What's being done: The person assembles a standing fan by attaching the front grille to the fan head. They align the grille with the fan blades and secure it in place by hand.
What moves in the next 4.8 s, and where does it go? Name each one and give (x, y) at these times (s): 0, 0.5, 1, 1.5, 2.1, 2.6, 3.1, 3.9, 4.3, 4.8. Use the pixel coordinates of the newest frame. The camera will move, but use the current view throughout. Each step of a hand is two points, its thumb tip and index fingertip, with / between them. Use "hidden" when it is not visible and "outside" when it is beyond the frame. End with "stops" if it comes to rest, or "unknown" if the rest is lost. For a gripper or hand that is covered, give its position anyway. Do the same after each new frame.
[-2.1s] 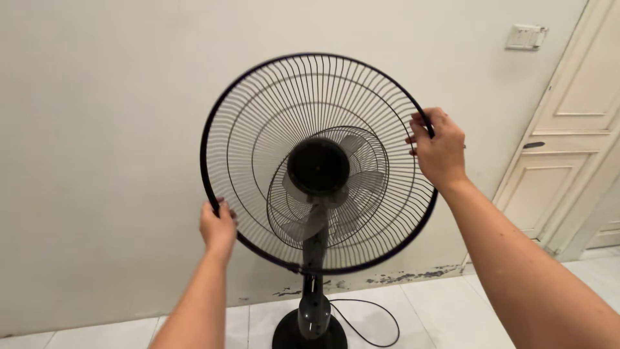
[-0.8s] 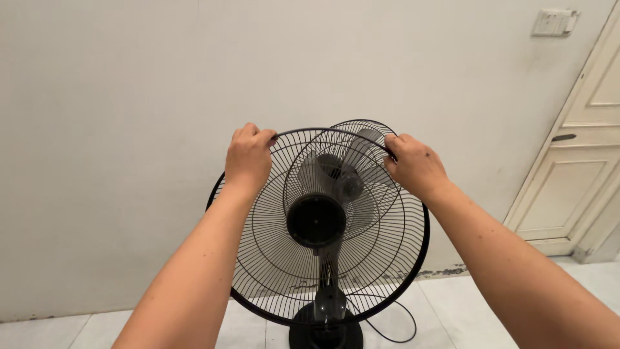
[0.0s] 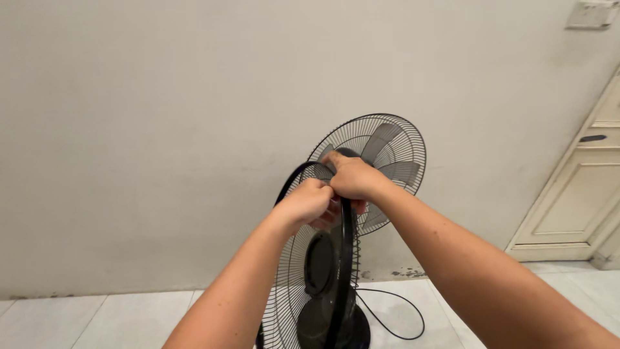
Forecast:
black round front fan grille: (318, 262) (300, 263) (347, 255) (363, 242) (365, 227) (386, 221) (381, 215) (378, 201) stops
left hand: (332, 193)/(341, 201) (331, 204)/(334, 200) (344, 185)/(350, 178) (282, 189)/(266, 184) (284, 217)/(279, 199) (367, 167)/(358, 167) (368, 154)/(359, 157) (365, 140)/(357, 144) (363, 139)/(355, 143) (357, 141)/(348, 143)
right hand: (341, 186)/(331, 161) (342, 176)/(350, 192) (379, 189)/(383, 185) (381, 176)/(388, 181) (385, 165)/(392, 169) (380, 167)/(383, 166) (415, 145)/(414, 146) (416, 233)/(409, 236) (406, 238)/(397, 243) (423, 219)/(413, 224)

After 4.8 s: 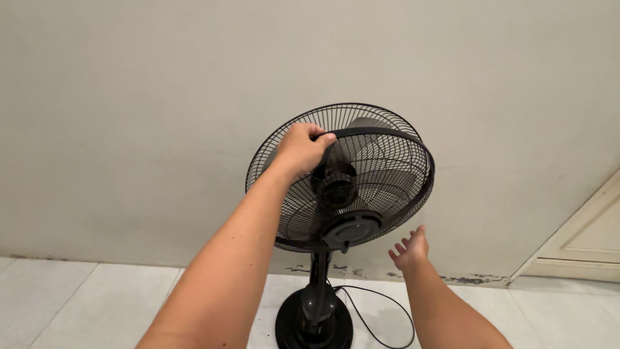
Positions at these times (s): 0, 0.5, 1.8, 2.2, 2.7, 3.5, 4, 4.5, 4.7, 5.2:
black round front fan grille: (350, 213) (362, 208) (363, 216) (363, 212) (367, 209) (366, 214) (369, 210) (361, 208) (360, 210) (359, 215)
left hand: (333, 137)/(325, 138) (343, 133)/(337, 138) (350, 130)/(346, 128) (345, 127)/(342, 123) (361, 122)/(360, 118) (333, 131)/(335, 127) (349, 121)/(352, 117) (333, 121)/(329, 113) (332, 123)/(329, 120) (320, 138)/(323, 133)
right hand: (422, 229)/(411, 232) (401, 229)/(385, 233) (386, 248)/(357, 235) (390, 253)/(358, 234) (384, 250)/(352, 237) (396, 258)/(360, 246) (389, 258)/(353, 248) (387, 262)/(351, 249) (386, 260)/(351, 246) (382, 266)/(350, 251)

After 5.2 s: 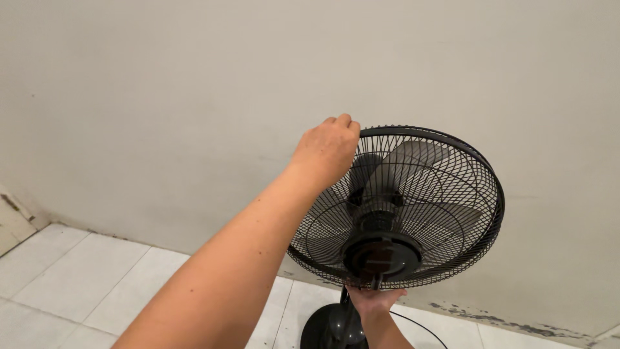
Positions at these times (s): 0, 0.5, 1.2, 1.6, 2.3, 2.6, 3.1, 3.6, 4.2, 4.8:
black round front fan grille: (384, 235) (385, 237) (390, 228) (386, 225) (384, 229) (385, 228) (381, 229) (381, 225) (378, 221) (376, 220)
left hand: (342, 143)/(346, 138) (352, 141)/(348, 140) (358, 126)/(364, 125) (343, 131)/(336, 137) (336, 133)/(332, 143) (333, 133)/(331, 143) (330, 132)/(328, 144) (330, 130)/(328, 141) (329, 128)/(328, 140) (323, 127)/(325, 138)
right hand: (408, 296)/(374, 270) (407, 291)/(375, 261) (412, 284)/(375, 263) (412, 283)/(374, 265) (453, 260)/(427, 246) (454, 256)/(433, 247) (487, 226)/(460, 215) (482, 220)/(462, 209) (469, 243)/(446, 241) (424, 261)/(420, 256)

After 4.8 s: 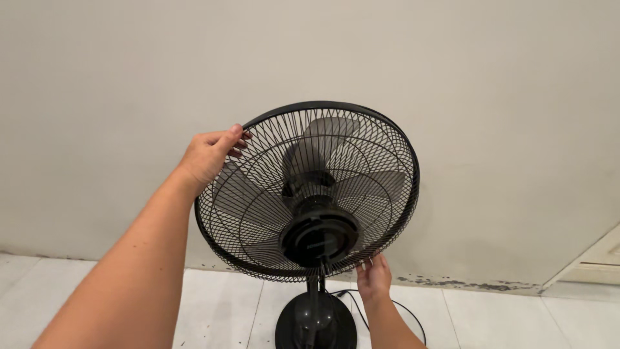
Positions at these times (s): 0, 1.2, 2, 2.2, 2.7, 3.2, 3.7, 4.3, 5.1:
left hand: (239, 128)/(248, 140) (234, 133)/(241, 145) (236, 134)/(242, 145) (235, 135)/(241, 148) (236, 133)/(242, 144) (238, 134)/(242, 146) (238, 134)/(244, 145) (235, 141)/(240, 149) (238, 142)/(243, 152)
right hand: (375, 251)/(372, 247) (379, 238)/(365, 229) (390, 228)/(376, 218) (396, 219)/(378, 212) (406, 204)/(390, 196) (414, 195)/(395, 190) (420, 184)/(398, 180) (420, 175)/(400, 177) (423, 169)/(402, 172)

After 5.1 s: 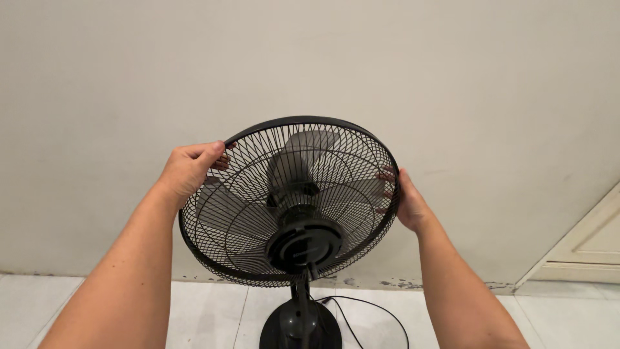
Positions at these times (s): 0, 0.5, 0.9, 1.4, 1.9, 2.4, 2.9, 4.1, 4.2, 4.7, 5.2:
black round front fan grille: (303, 226) (303, 226) (300, 225) (298, 228) (300, 227) (310, 227) (313, 228) (320, 226) (318, 224) (320, 226) (322, 232)
left hand: (219, 143)/(225, 153) (220, 144)/(225, 154) (219, 141)/(225, 151) (218, 141)/(224, 155) (224, 141)/(230, 153) (201, 183)/(217, 183) (209, 182)/(225, 182) (211, 249)/(240, 234) (217, 254)/(245, 239) (219, 257)/(251, 238) (247, 252)/(263, 243)
right hand: (405, 169)/(385, 172) (400, 162)/(379, 166) (390, 150)/(371, 155) (372, 130)/(356, 144) (331, 120)/(331, 132) (344, 121)/(341, 133) (297, 125)/(315, 125) (314, 122)/(330, 124) (314, 121)/(329, 125) stops

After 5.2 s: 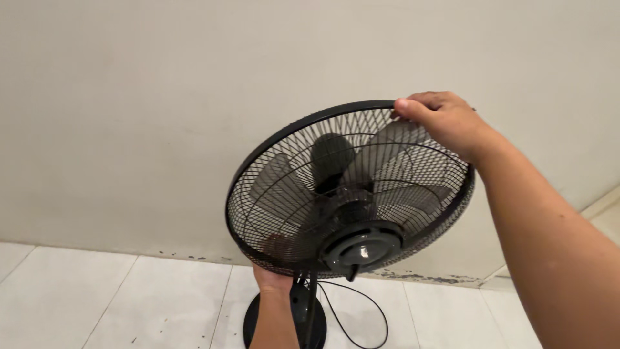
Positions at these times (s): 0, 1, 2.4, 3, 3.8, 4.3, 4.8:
black round front fan grille: (360, 223) (357, 207) (350, 207) (354, 192) (354, 213) (352, 218) (370, 227)
left hand: (256, 240)/(273, 229) (227, 160)/(241, 163) (229, 239)/(257, 217) (271, 245)/(289, 223) (232, 175)/(239, 172) (240, 168)/(242, 164) (363, 107)/(328, 118)
right hand: (400, 104)/(398, 111) (456, 142)/(420, 153) (425, 205)/(393, 199) (376, 227)/(362, 214) (454, 168)/(422, 172) (451, 161)/(420, 167) (422, 107)/(408, 127)

